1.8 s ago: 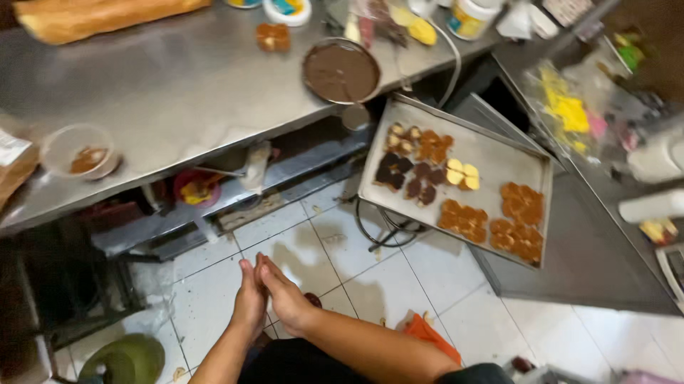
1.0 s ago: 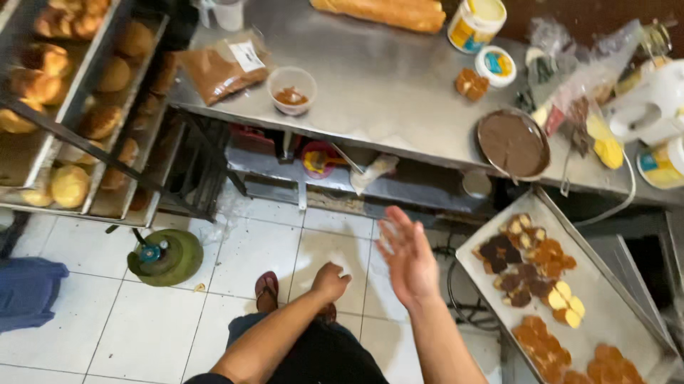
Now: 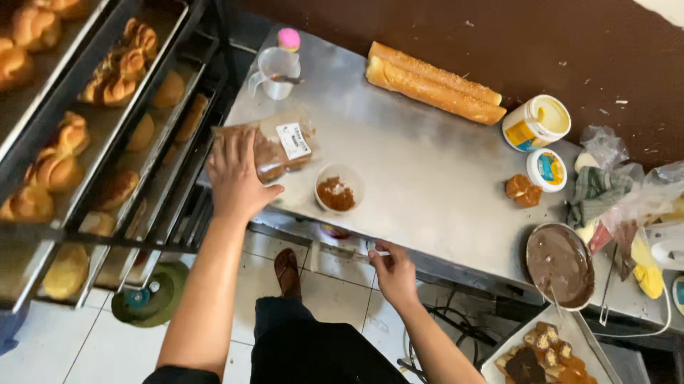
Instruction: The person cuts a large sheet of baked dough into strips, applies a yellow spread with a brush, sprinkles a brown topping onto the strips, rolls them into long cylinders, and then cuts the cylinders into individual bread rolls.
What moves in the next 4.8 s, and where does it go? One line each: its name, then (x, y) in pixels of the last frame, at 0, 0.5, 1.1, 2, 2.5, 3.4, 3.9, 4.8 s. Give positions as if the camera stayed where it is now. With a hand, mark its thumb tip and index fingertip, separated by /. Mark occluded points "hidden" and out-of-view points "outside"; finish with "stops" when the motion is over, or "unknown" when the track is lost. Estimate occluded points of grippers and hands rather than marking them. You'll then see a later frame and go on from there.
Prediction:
plastic bag of brown chicken floss: (269, 148) (271, 168) (280, 176) (275, 177) (264, 176) (273, 172) (278, 166) (260, 152)
clear plastic tub of brown topping: (339, 189) (348, 182) (344, 172) (339, 170) (330, 170) (341, 142) (347, 141) (321, 89)
left hand: (283, 195)/(255, 137) (255, 182)/(251, 121) (279, 172)/(308, 140) (283, 174)/(308, 151) (268, 173)/(289, 150) (295, 185)/(243, 155) (297, 177)/(246, 150) (278, 178)/(222, 139)
right hand: (370, 255)/(376, 244) (366, 195)/(374, 195) (359, 178)/(366, 178) (356, 176)/(362, 177) (350, 173)/(354, 174) (362, 148)/(369, 148) (367, 151)/(374, 152) (340, 96)/(344, 100)

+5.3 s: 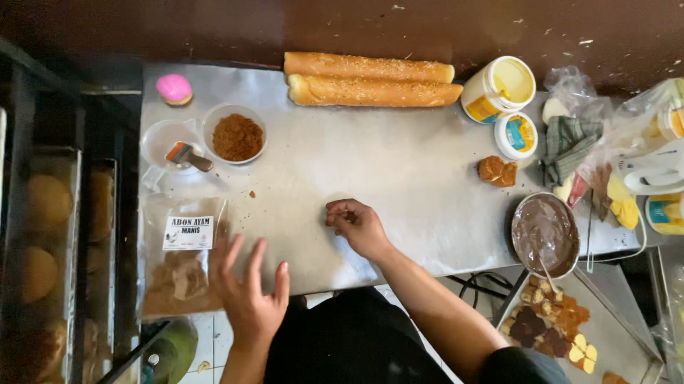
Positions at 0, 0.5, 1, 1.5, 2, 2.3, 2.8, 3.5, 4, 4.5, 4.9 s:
long bread knife: (590, 235) (590, 235) (591, 240) (627, 260) (483, 179) (482, 183) (480, 190) (478, 197) (466, 216) (464, 242) (461, 228)
long sesame bread roll: (374, 93) (374, 93) (374, 93) (374, 93) (374, 93) (370, 88) (375, 134) (357, 239) (373, 236) stops
left hand: (284, 265)/(260, 245) (350, 287)/(347, 281) (401, 280)/(400, 271) (415, 273)/(413, 270) (381, 243)/(381, 228) (355, 149)/(357, 118) (337, 143)/(340, 124) (368, 262)/(353, 221) (443, 237)/(448, 215) stops
right hand: (334, 218)/(329, 213) (436, 223)/(431, 222) (576, 252)/(593, 251) (634, 303)/(626, 291) (473, 199)/(480, 182) (439, 95)/(441, 71) (428, 142)/(425, 124) (478, 235)/(488, 220) (463, 247)/(472, 247) (459, 283)/(465, 258) (458, 273)/(458, 254)

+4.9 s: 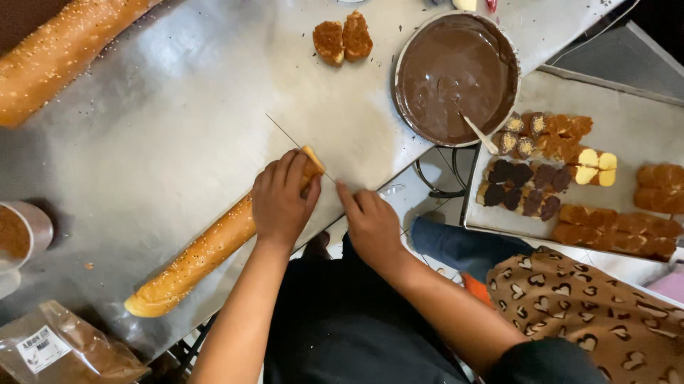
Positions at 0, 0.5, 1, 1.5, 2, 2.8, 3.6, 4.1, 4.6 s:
long bread knife: (315, 163) (327, 179) (330, 186) (417, 230) (305, 220) (292, 203) (309, 213) (307, 162) (285, 215)
long sesame bread roll: (224, 235) (221, 236) (221, 235) (216, 241) (214, 242) (217, 238) (216, 238) (201, 253) (222, 230)
left hand: (315, 174)/(303, 153) (313, 172)/(304, 154) (309, 175)/(303, 152) (352, 206)/(359, 174) (281, 207)/(259, 184) (279, 202)/(267, 184) (281, 198)/(270, 175) (259, 230)/(233, 193) (268, 215)/(242, 190)
right hand: (355, 206)/(342, 187) (358, 217)/(344, 198) (374, 233)/(358, 210) (426, 279)/(429, 260) (344, 257)/(333, 243) (331, 250)/(319, 233) (342, 257)/(330, 236) (343, 211)/(329, 189) (332, 263)/(319, 246)

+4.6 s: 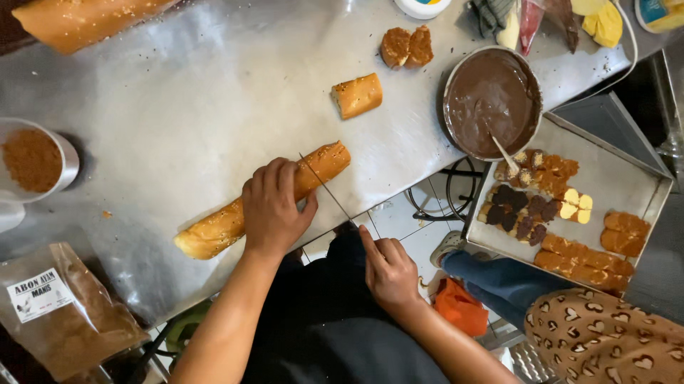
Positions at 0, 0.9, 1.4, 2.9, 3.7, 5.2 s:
long bread knife: (332, 196) (313, 179) (343, 218) (338, 199) (303, 200) (410, 234)
long sesame bread roll: (263, 203) (260, 204) (261, 201) (265, 203) (263, 202) (249, 211)
left hand: (312, 195)/(296, 166) (310, 185)/(302, 162) (308, 189)/(301, 161) (312, 203)/(291, 168) (293, 197)/(283, 179) (363, 128)/(363, 94)
right hand: (372, 248)/(362, 229) (346, 231)/(335, 209) (392, 277)/(376, 254) (371, 250)/(365, 231) (337, 250)/(325, 229) (433, 277)/(431, 256)

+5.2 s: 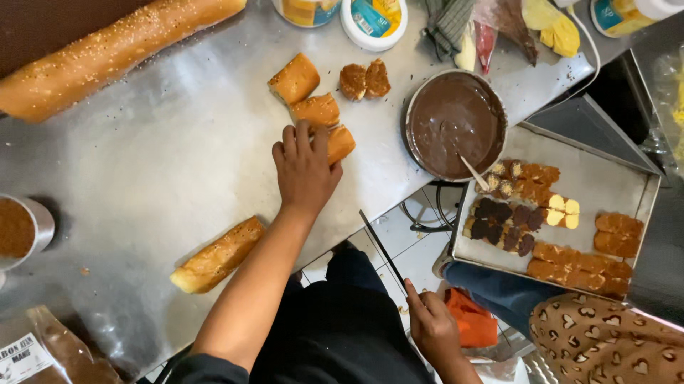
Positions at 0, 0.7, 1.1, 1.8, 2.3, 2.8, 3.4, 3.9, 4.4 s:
long bread knife: (387, 258) (327, 240) (264, 248) (249, 237) (268, 247) (282, 260) (268, 255) (251, 263) (259, 258)
long sesame bread roll: (218, 255) (225, 252) (227, 240) (238, 231) (224, 242) (225, 245) (229, 263) (231, 258) (235, 257)
short sesame bread roll piece: (336, 144) (318, 125) stops
left hand: (327, 160)/(321, 130) (248, 256)/(234, 225) (186, 254)/(164, 235) (253, 236)/(240, 221) (252, 236)/(242, 222) (238, 252)/(219, 228) (235, 278)/(221, 250) (246, 262)/(234, 251) (246, 257)/(239, 250)
right hand: (413, 300)/(408, 280) (360, 285)/(354, 267) (317, 292)/(303, 275) (298, 284)/(285, 265) (310, 290)/(297, 270) (325, 302)/(311, 283) (317, 297)/(304, 279) (307, 299)/(288, 282) (309, 294)/(289, 276)

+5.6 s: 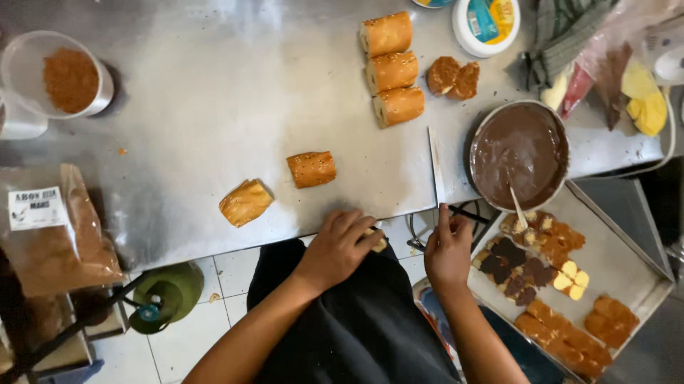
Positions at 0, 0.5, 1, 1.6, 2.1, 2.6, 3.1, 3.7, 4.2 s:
long bread knife: (437, 179) (442, 173) (439, 159) (434, 142) (436, 148) (438, 154) (439, 160) (443, 210) (400, 206)
long sesame bread roll: (246, 203) (249, 198) (264, 77) (349, 61) (347, 69) (347, 69) (347, 69) (355, 69) (366, 74)
long sesame bread roll: hidden outside outside outside outside outside (277, 204) stops
short sesame bread roll piece: (311, 169) (308, 167) (329, 50) (334, 35) (334, 35) (334, 35) (334, 35) (355, 38) (374, 39)
left hand: (370, 239)/(375, 232) (264, 219)/(243, 169) (276, 99)/(258, 61) (350, 82)/(353, 56) outside (193, 33)/outside (243, 233)/(239, 192) (350, 96)/(365, 26) (384, 203)/(385, 177)
right hand: (439, 229)/(445, 207) (324, 182)/(291, 148) (340, 49)/(321, 32) (423, 171)/(422, 159) outside outside (394, 202)/(404, 178) (448, 265)/(449, 244) (407, 270)/(415, 242)

